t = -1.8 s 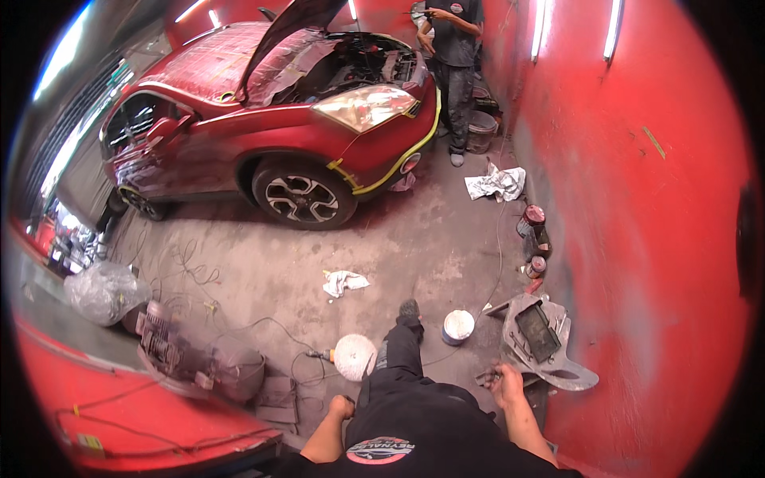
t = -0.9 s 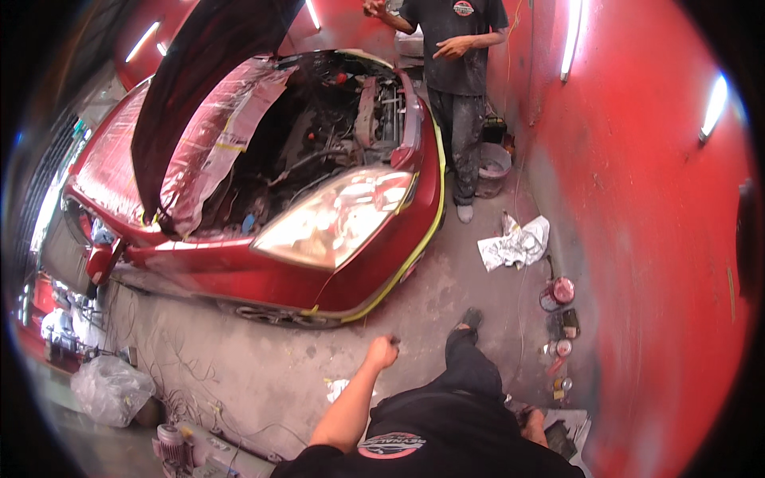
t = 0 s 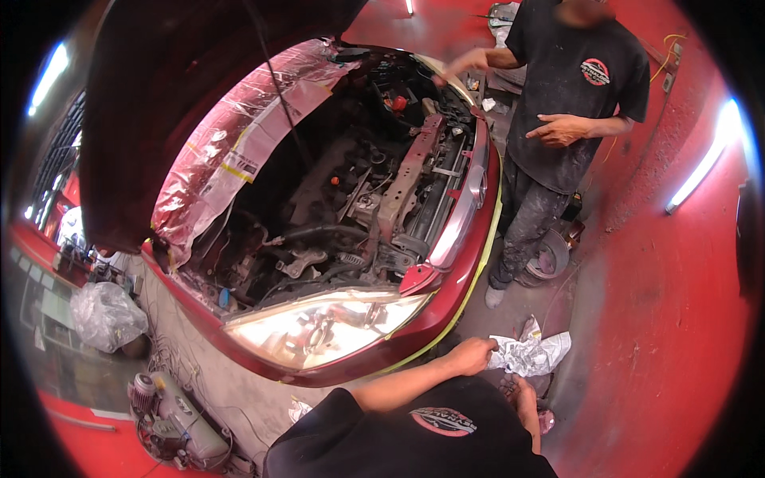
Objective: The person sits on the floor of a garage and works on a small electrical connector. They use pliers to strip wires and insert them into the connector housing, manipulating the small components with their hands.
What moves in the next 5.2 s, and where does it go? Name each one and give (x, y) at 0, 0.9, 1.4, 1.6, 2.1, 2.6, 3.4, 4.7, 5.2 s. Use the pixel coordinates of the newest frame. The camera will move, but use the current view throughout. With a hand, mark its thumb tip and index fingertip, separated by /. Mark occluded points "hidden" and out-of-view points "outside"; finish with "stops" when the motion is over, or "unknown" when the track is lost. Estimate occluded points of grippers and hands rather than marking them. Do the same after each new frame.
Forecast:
left hand: (490, 354)/(493, 350) (503, 294)/(508, 288) (511, 278)/(515, 271) (503, 282)/(505, 277) (510, 264)/(511, 261) (479, 269)/(480, 270) (617, 209)/(617, 206) (525, 172)/(522, 176) (527, 109)/(525, 110)
right hand: (518, 375)/(510, 377) (518, 304)/(502, 311) (515, 296)/(509, 295) (538, 298)/(531, 296) (579, 293)/(575, 290) (604, 277)/(601, 274) (642, 274)/(639, 275) (618, 219)/(615, 223) (580, 127)/(577, 128)

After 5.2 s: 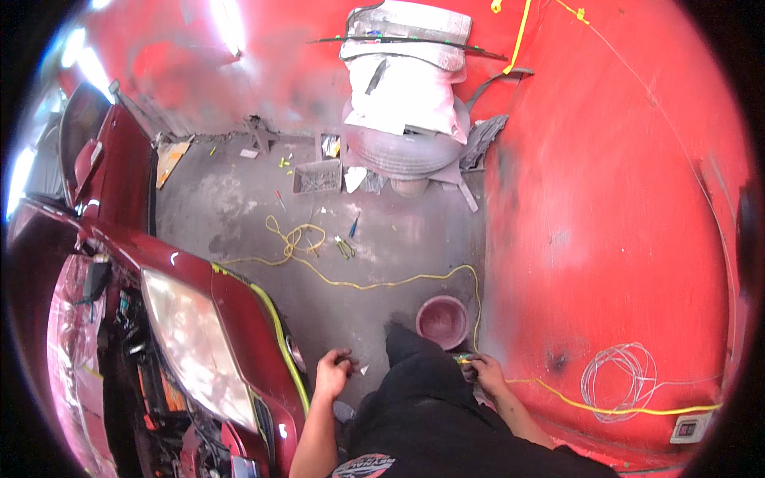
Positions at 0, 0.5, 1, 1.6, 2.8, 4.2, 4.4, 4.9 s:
small copper and black electrical connector: hidden hidden hidden hidden (281, 260) (284, 235) (289, 232) (305, 203)
left hand: (347, 365)/(350, 353) (321, 289)/(320, 282) (299, 249)/(295, 236) (298, 260)/(274, 234) (284, 260)/(278, 260) (282, 238)/(279, 228) (288, 236)/(284, 226) (308, 204)/(298, 204)
right hand: (473, 364)/(466, 363) (340, 271)/(339, 287) (304, 247)/(294, 262) (287, 254)/(281, 268) (285, 254)/(283, 257) (287, 227)/(290, 230) (291, 223)/(295, 226) (311, 188)/(313, 192)

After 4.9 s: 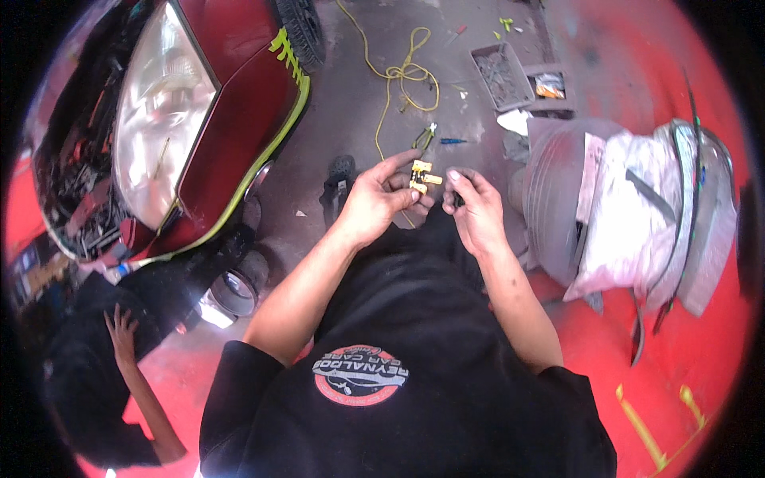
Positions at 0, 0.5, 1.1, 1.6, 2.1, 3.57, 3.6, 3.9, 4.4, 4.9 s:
small copper and black electrical connector: (422, 177) (400, 210) (403, 145) (401, 149) (388, 162) (423, 140) stops
small black plastic connector cover: (458, 198) (483, 228) (418, 148) (411, 144) (405, 141) stops
left hand: (417, 192)/(419, 156) (409, 222)/(391, 203) (408, 151)/(398, 140) (404, 155)/(396, 146) (393, 167)/(383, 158) (421, 145)/(418, 141) (421, 145)/(418, 141) (420, 144)/(419, 143) stops
right hand: (455, 173)/(451, 171) (480, 215)/(482, 228) (418, 145)/(423, 150) (404, 141)/(410, 140) (417, 129)/(414, 125) (426, 133)/(421, 137) stops

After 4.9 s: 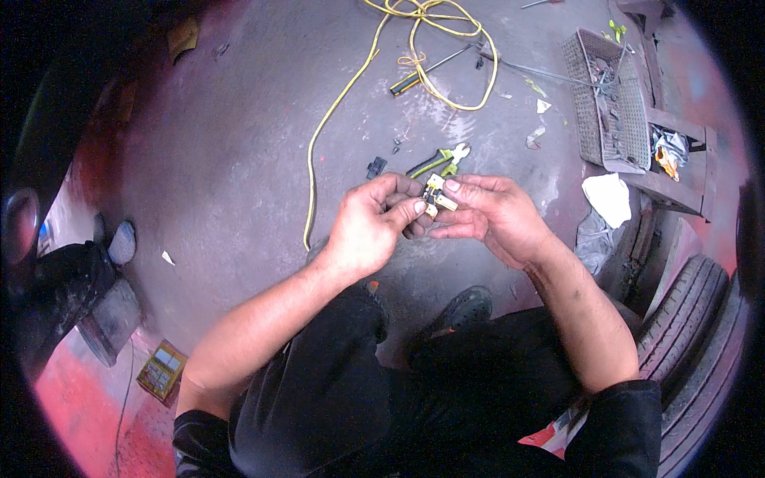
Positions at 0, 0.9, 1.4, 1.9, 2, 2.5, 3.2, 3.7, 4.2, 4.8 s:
small copper and black electrical connector: (436, 195) (442, 218) (466, 171) (417, 141) (388, 149) (305, 197) (332, 186) (325, 190) (318, 203) (317, 203)
short thin yellow wire: (410, 60) (410, 60) (410, 60) (393, 174) (370, 180) (274, 218) (294, 191) (310, 170) stops
left hand: (422, 203)/(421, 197) (404, 149)/(391, 144) (439, 131)/(432, 125) (357, 187)/(351, 181) (347, 201)/(342, 194) (291, 219)/(289, 213) (287, 206)/(286, 212) (305, 212)/(291, 198) (307, 214)/(310, 217) (304, 217)/(306, 221)
right hand: (450, 181)/(433, 188) (443, 210)/(437, 208) (485, 156)/(464, 153) (431, 119)/(413, 126) (399, 125)/(386, 132) (310, 184)/(310, 170) (338, 174)/(339, 164) (333, 178)/(334, 167) (325, 203)/(330, 187) (323, 202)/(327, 188)

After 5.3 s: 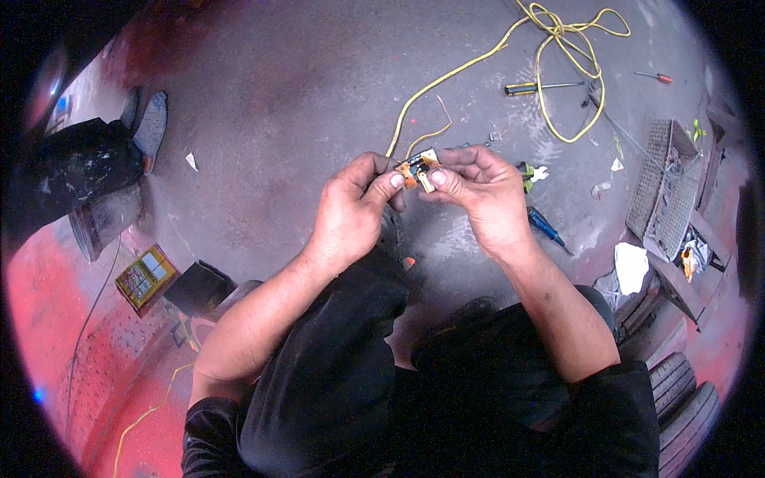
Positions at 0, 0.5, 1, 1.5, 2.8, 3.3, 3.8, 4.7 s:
small copper and black electrical connector: (418, 170) (421, 171) (427, 168) (437, 166) (439, 165) (440, 163) (426, 176) (491, 198)
left hand: (396, 177)/(396, 182) (399, 180)/(403, 180) (407, 181)/(409, 182) (414, 185)/(415, 182) (421, 192)/(418, 183) (421, 191)/(416, 182) (401, 192)/(403, 187) (462, 166)/(463, 154)
right hand: (434, 172)/(437, 157) (438, 171)/(439, 158) (436, 179)/(444, 151) (424, 195)/(446, 147) (433, 194)/(448, 140) (438, 190)/(449, 136) (418, 200)/(428, 157) (479, 217)/(499, 184)

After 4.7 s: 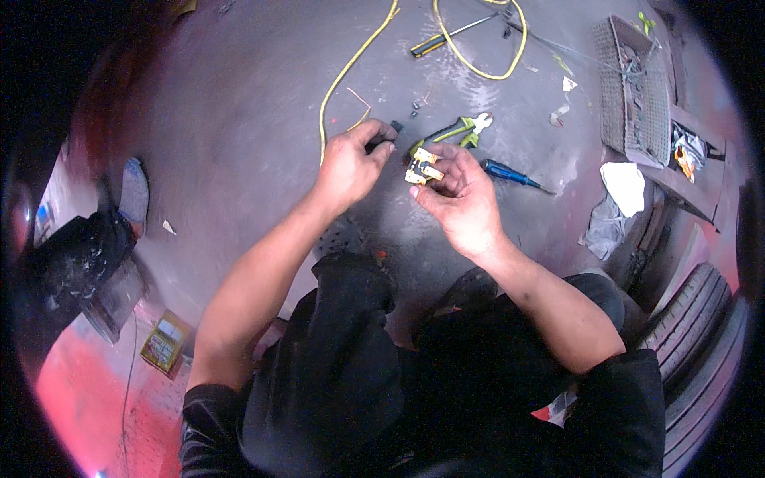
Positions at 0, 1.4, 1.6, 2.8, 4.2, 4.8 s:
small copper and black electrical connector: (423, 167) (432, 164) (431, 164) (469, 181) (463, 143) (463, 147)
short thin yellow wire: (362, 116) (362, 116) (362, 116) (362, 116) (377, 156) (399, 157)
left hand: (389, 147)/(387, 135) (397, 176)/(412, 160) (393, 177)/(411, 161) (354, 66)/(348, 58) (370, 138)/(372, 129) (400, 139)/(403, 134)
right hand: (416, 192)/(427, 150) (426, 189)/(437, 144) (425, 190)/(436, 144) (467, 180)/(467, 161) (475, 143)/(465, 123) (476, 147)/(466, 128)

